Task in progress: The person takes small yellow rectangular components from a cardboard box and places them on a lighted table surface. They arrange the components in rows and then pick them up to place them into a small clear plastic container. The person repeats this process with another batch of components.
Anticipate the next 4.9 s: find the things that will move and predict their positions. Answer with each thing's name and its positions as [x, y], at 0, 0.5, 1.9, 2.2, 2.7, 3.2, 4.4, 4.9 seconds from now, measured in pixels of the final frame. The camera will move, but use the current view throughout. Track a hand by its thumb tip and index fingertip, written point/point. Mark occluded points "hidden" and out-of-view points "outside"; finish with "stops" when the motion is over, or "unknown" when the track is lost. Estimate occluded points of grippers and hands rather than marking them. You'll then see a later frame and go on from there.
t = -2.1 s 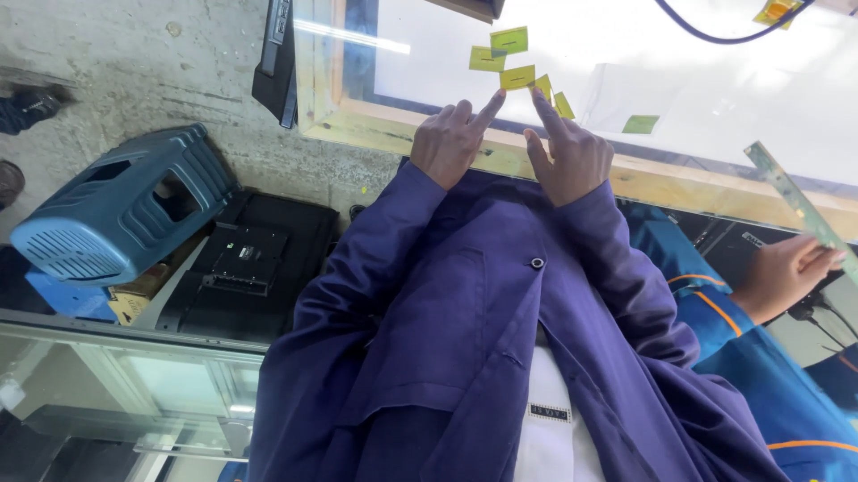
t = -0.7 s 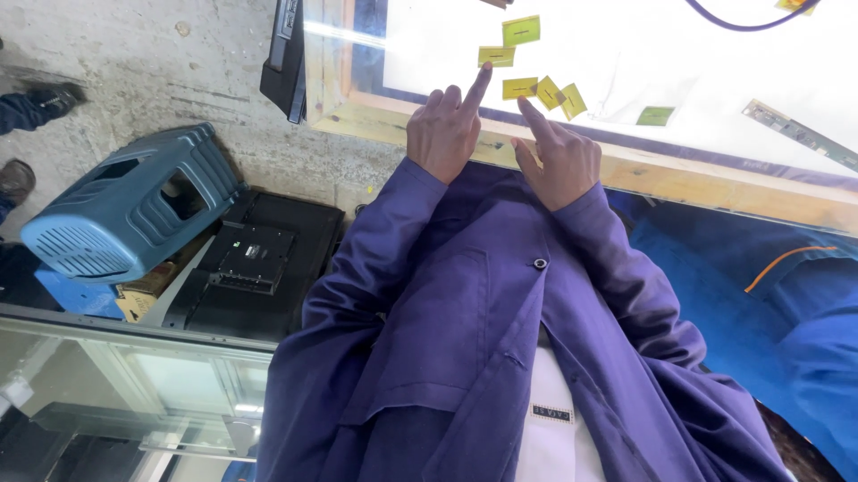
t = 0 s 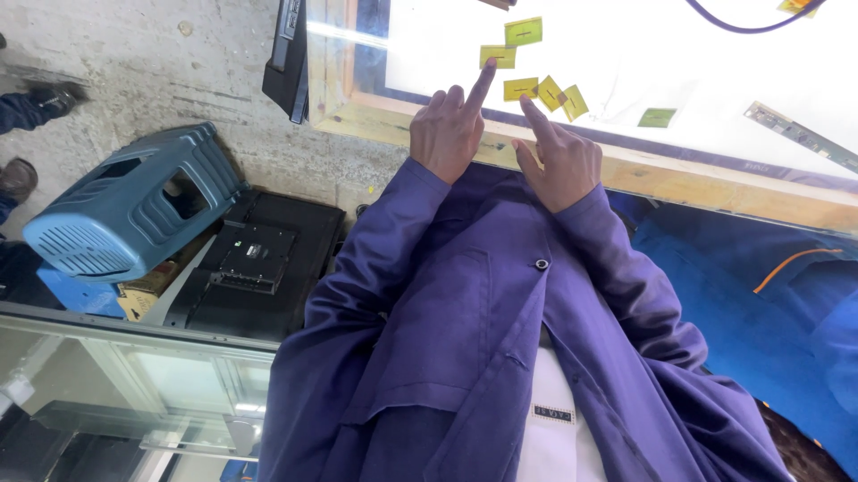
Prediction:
yellow-green rectangular film component: [523, 31] [523, 31] [523, 31] [522, 37] [522, 43] [523, 45] [531, 45] [533, 48]
left hand: [470, 107]/[490, 65] [471, 110]/[488, 67] [463, 100]/[483, 66] [471, 102]/[492, 65] [482, 93]/[505, 54] [492, 101]/[508, 55] [497, 95]/[524, 54] [518, 117]/[533, 61]
right hand: [516, 139]/[525, 97] [512, 140]/[519, 101] [516, 104]/[528, 57] [515, 102]/[525, 49] [513, 107]/[525, 56] [523, 107]/[535, 57] [552, 71]/[542, 46] [568, 83]/[553, 51]

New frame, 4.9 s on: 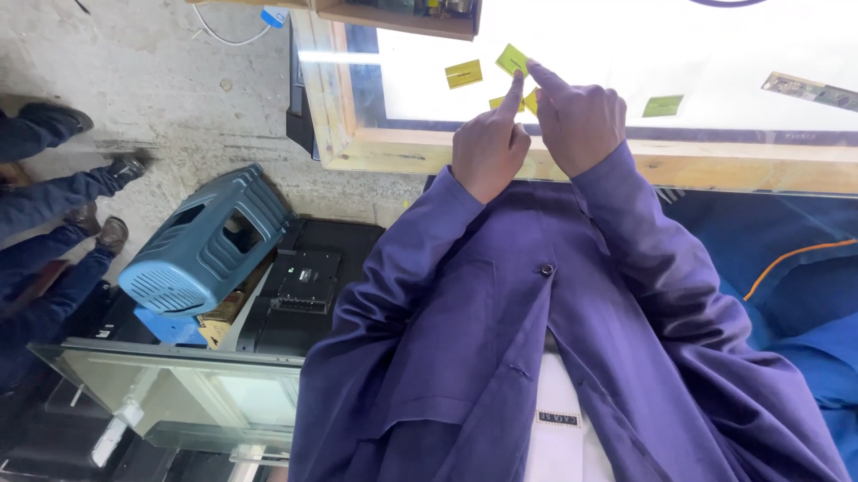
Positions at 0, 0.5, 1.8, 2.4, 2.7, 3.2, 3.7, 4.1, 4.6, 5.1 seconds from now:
yellow rectangular film component: [562, 100] [562, 100] [563, 108] [575, 120] [562, 113] [557, 104] [556, 99] hidden hidden hidden
left hand: [511, 128]/[517, 72] [514, 132]/[514, 80] [505, 140]/[523, 113] [517, 143]/[533, 120] [520, 145]/[534, 123] [575, 133]/[578, 111] [604, 111]/[603, 101] [614, 104]/[614, 87] [610, 98]/[610, 96] [604, 108]/[606, 106]
right hand: [552, 89]/[533, 61] [574, 101]/[561, 70] [572, 129]/[574, 115] [593, 130]/[578, 134] [588, 139]/[576, 132] [679, 121]/[707, 101] [675, 125]/[699, 107] [673, 124]/[697, 108] [675, 126]/[694, 108] [686, 130]/[666, 137]

